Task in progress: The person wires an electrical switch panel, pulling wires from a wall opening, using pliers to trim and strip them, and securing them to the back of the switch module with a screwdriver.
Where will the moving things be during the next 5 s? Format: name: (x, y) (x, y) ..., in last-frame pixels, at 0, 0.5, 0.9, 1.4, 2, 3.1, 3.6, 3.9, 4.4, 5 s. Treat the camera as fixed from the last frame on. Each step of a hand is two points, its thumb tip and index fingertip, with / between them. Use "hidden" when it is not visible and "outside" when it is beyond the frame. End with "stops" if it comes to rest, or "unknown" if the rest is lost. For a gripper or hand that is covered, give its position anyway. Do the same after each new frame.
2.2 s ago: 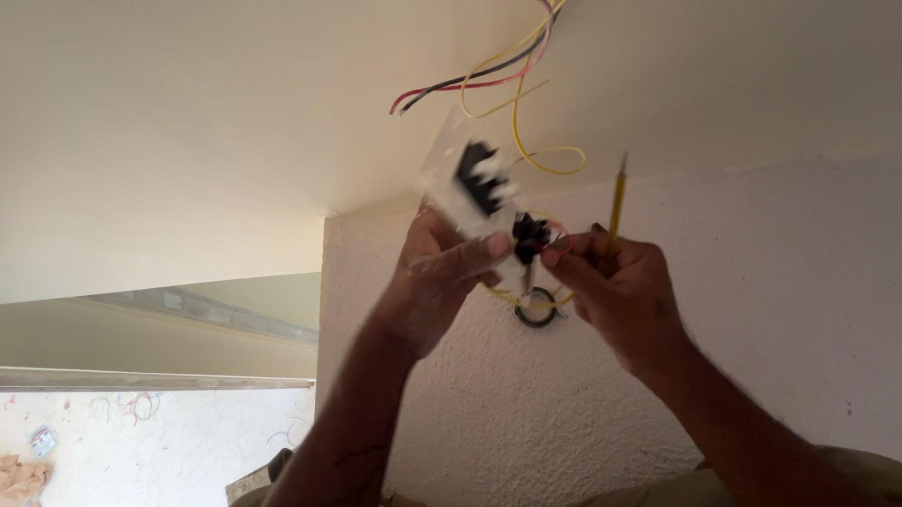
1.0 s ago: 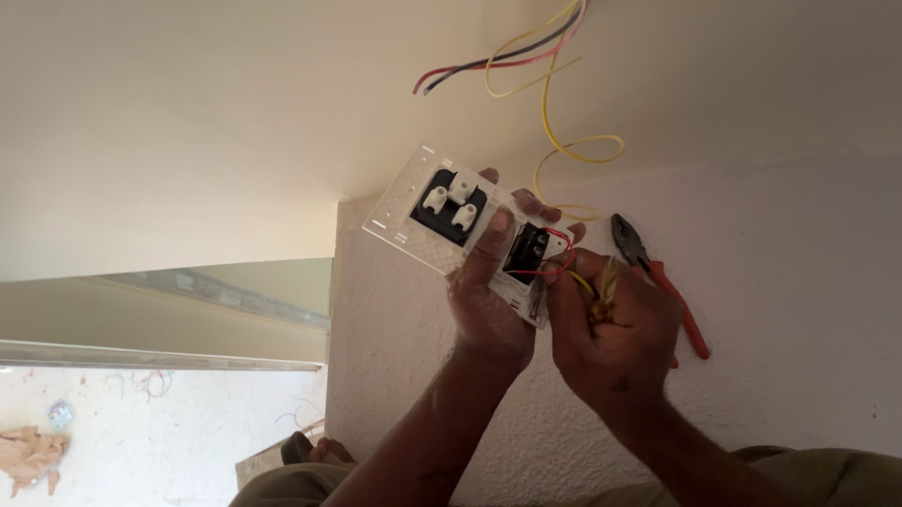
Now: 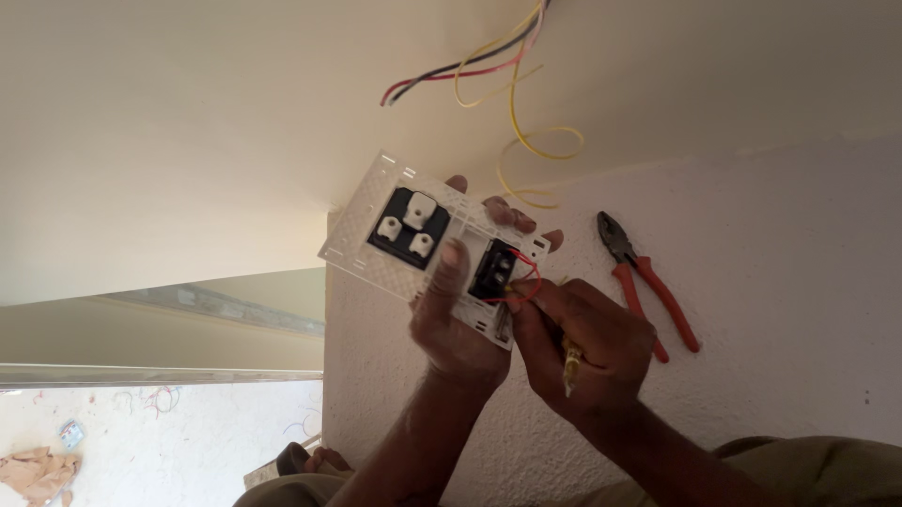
white switch and socket panel: (437, 249) (470, 247) (524, 332) (405, 223) (402, 204) (445, 213) (448, 215) (448, 217) (444, 213) (453, 214)
yellow screwdriver: (571, 359) (613, 311) (635, 312) (562, 253) (590, 255) (572, 259) (557, 274) (552, 276) (554, 264) (560, 265)
long yellow wire: (531, 149) (530, 147) (528, 137) (516, 136) stops
left hand: (445, 244)/(459, 180) (506, 356)/(504, 184) (558, 440)/(506, 208) (363, 219)/(428, 169) (362, 182)/(427, 164) (429, 183)/(474, 211) (439, 190)/(470, 226) (442, 192)/(467, 226) (428, 190)/(470, 226) (439, 190)/(476, 227)
right hand: (516, 297)/(519, 276) (539, 294)/(538, 282) (535, 301)/(540, 277) (527, 289)/(558, 269) (606, 272)/(606, 251) (581, 281)/(582, 251) (563, 290)/(574, 271) (552, 294)/(565, 270) (574, 267)/(595, 280) (565, 278)/(590, 267)

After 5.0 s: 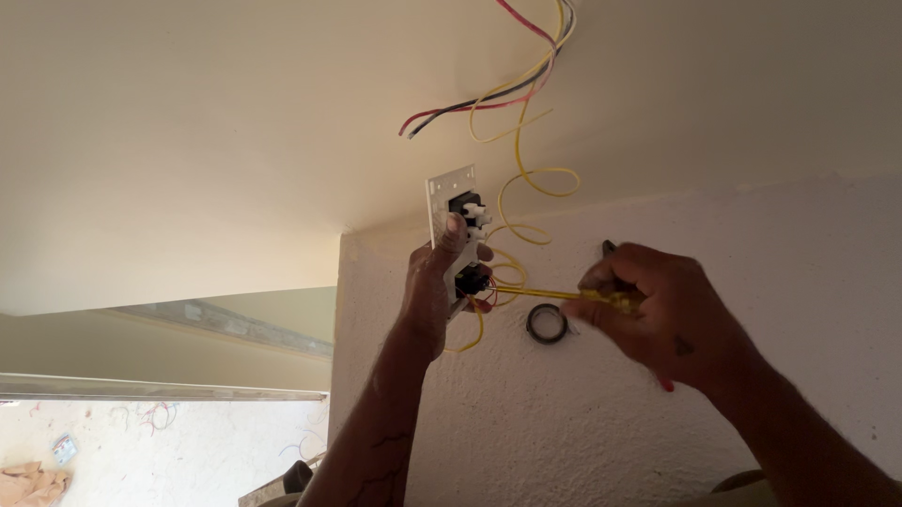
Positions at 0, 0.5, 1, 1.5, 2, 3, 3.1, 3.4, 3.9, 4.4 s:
yellow screwdriver: (564, 294) (560, 300) (560, 294) (550, 302) (548, 308) (525, 320) (525, 315) (516, 330) (523, 332) (518, 322)
left hand: (450, 221)/(483, 255) (446, 219)/(481, 251) (445, 217)/(481, 257) (455, 218)/(478, 253) (454, 222)/(476, 253) (446, 232)/(461, 256) (447, 234)/(460, 254) (447, 235)/(464, 253) (457, 247)/(468, 269) (443, 234)/(463, 261)
right hand: (569, 307)/(592, 296) (564, 306)/(577, 307) (570, 305)/(588, 296) (560, 300)/(586, 326) (553, 326)/(568, 308) (533, 337)/(543, 331) (534, 333)/(546, 313) (535, 327)/(533, 348) (534, 345)/(539, 354) (529, 337)/(541, 320)

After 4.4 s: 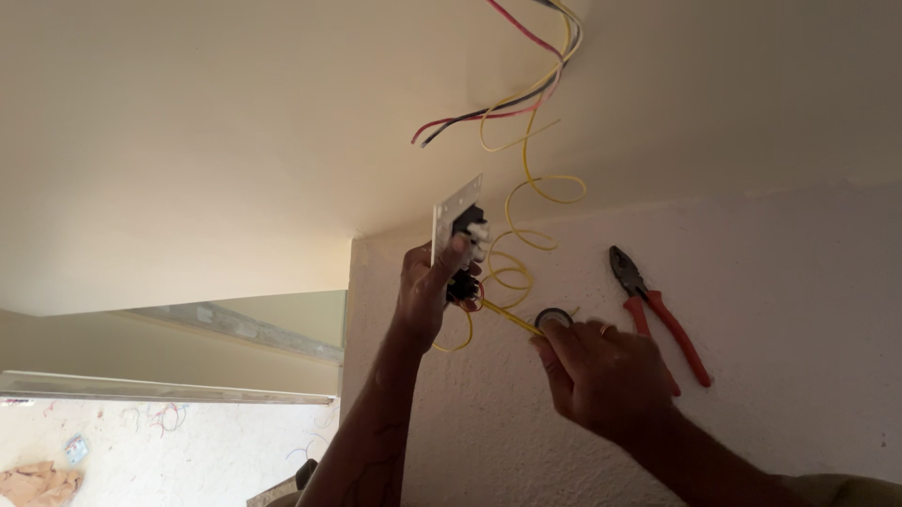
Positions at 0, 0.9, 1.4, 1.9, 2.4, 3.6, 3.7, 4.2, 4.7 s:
white switch and socket panel: (459, 244) (453, 244) (455, 247) (465, 251) (457, 243) (545, 256) (537, 275) (537, 288) (541, 277)
yellow screwdriver: (527, 327) (531, 323) (532, 321) (536, 331) (623, 287) (621, 236) (614, 249) (611, 256) (621, 250)
long yellow wire: (530, 180) (530, 180) (530, 180) (530, 180) (530, 180) (540, 185) (530, 180) (555, 195) (556, 193)
left hand: (455, 240)/(474, 266) (444, 229)/(474, 257) (449, 232)/(473, 267) (457, 240)/(483, 273) (430, 225)/(485, 222) (451, 298)/(448, 290) (457, 271)/(451, 267) (489, 274)/(479, 281) (493, 280)/(486, 278)
right hand: (538, 342)/(550, 326) (537, 340)/(540, 324) (536, 328)/(547, 334) (546, 341)/(553, 337) (607, 307)/(609, 292) (600, 263)/(599, 268) (595, 278)/(593, 285) (591, 283)/(590, 290) (598, 278)/(593, 278)

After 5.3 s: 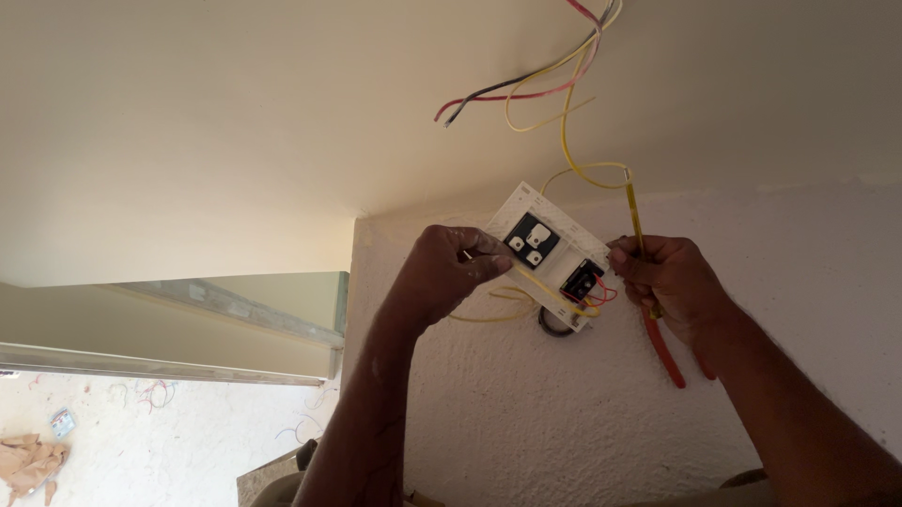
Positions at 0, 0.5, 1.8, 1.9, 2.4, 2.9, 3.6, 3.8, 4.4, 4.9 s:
white switch and socket panel: (547, 256) (549, 254) (560, 249) (559, 249) (560, 249) (576, 252) (583, 248) (583, 249) (580, 246) (576, 246)
yellow screwdriver: (637, 234) (644, 232) (661, 218) (660, 218) (660, 219) (668, 218) (676, 212) (684, 209) (697, 205) (693, 206)
long yellow wire: (574, 169) (579, 163) (591, 157) (591, 156) (591, 154) (601, 148) (607, 152) stops
left hand: (507, 266)/(502, 258) (507, 277)/(486, 215) (510, 278)/(493, 228) (510, 277)/(495, 226) (511, 277)/(494, 227) (512, 281)/(503, 231) (516, 287)/(512, 269) (515, 284)/(482, 282) (508, 279)/(455, 273) (503, 282)/(511, 231)
right hand: (611, 253)/(603, 259) (617, 250)/(611, 259) (635, 230)/(630, 242) (635, 230)/(629, 241) (635, 228)/(631, 240) (642, 226)/(636, 238) (656, 225)/(642, 230) (657, 222)/(648, 226) (671, 222)/(655, 221) (665, 221)/(650, 220)

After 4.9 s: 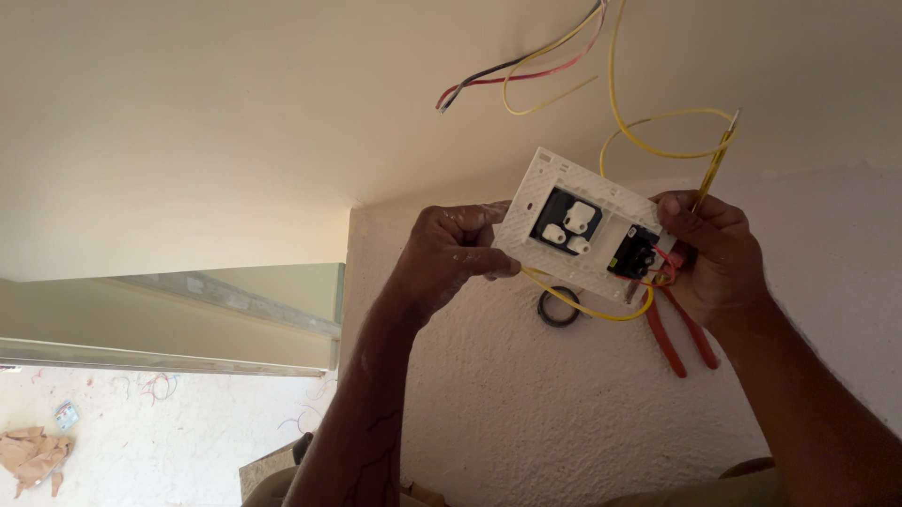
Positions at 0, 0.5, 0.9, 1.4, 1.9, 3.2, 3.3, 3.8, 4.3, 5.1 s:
white switch and socket panel: (585, 231) (584, 233) (586, 233) (589, 234) (589, 232) (591, 244) (590, 247) (606, 243) (651, 262) (644, 269)
yellow screwdriver: (705, 190) (698, 192) (702, 193) (705, 193) (707, 190) (728, 178) (728, 178) (741, 170) (810, 155) (801, 166)
long yellow wire: (623, 128) (622, 139) (626, 138) (626, 135) (628, 133) (645, 130) (645, 131) (667, 125) (710, 106) (713, 120)
left hand: (512, 267)/(519, 216) (515, 271)/(520, 219) (518, 270)/(525, 226) (517, 269)/(512, 250) (520, 268)/(513, 256) (518, 285)/(523, 251) (516, 290)/(521, 253) (537, 307)/(534, 279) (575, 357)/(572, 321) (569, 362)/(562, 330)
right hand: (676, 206)/(660, 206) (666, 208)/(652, 209) (669, 206)/(657, 208) (672, 207)/(661, 206) (675, 205)/(659, 204) (677, 200)/(671, 201) (675, 199)/(669, 199) (701, 186)/(691, 192) (772, 178)/(752, 232) (764, 191)/(747, 230)

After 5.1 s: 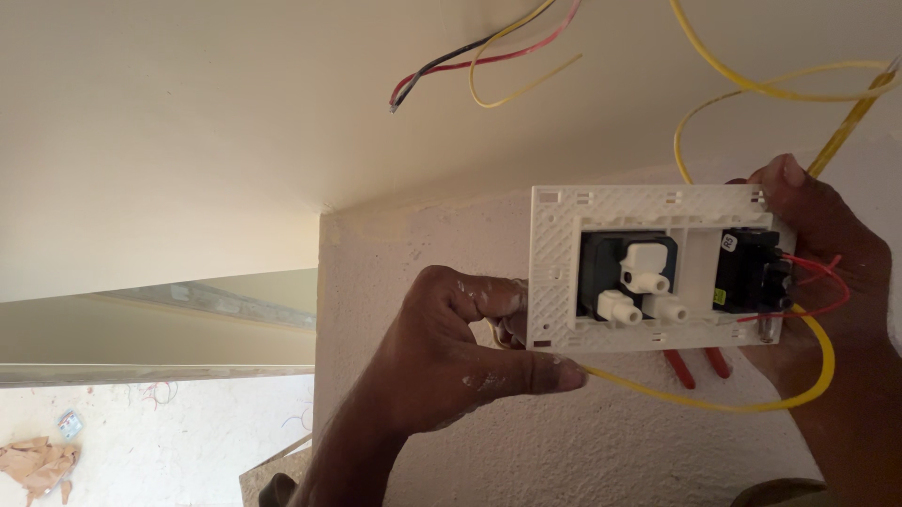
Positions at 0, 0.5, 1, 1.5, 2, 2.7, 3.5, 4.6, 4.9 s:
white switch and socket panel: (657, 268) (661, 269) (662, 270) (667, 270) (667, 271) (668, 274) (663, 272) (637, 242) (616, 262)
yellow screwdriver: (837, 139) (841, 142) (861, 141) (866, 149) (862, 145) (852, 141) (845, 143) (807, 160) (763, 176)
long yellow wire: (740, 90) (747, 89) (758, 82) (766, 78) (754, 84) (753, 87) (757, 90) (723, 85) (682, 103)
left hand: (576, 383)/(566, 343) (577, 385)/(570, 343) (577, 306)/(539, 361) (576, 319)/(553, 352) (575, 331)/(578, 345) (579, 333)/(576, 351) (575, 318)/(574, 340) (512, 317)/(513, 314) (526, 304)/(524, 291)
right hand: (792, 170)/(773, 216) (784, 170)/(773, 222) (790, 148)/(778, 198) (788, 147)/(777, 197) (776, 160)/(765, 205) (781, 165)/(769, 198) (773, 166)/(772, 205) (750, 172)/(732, 191) (719, 185)/(697, 204)

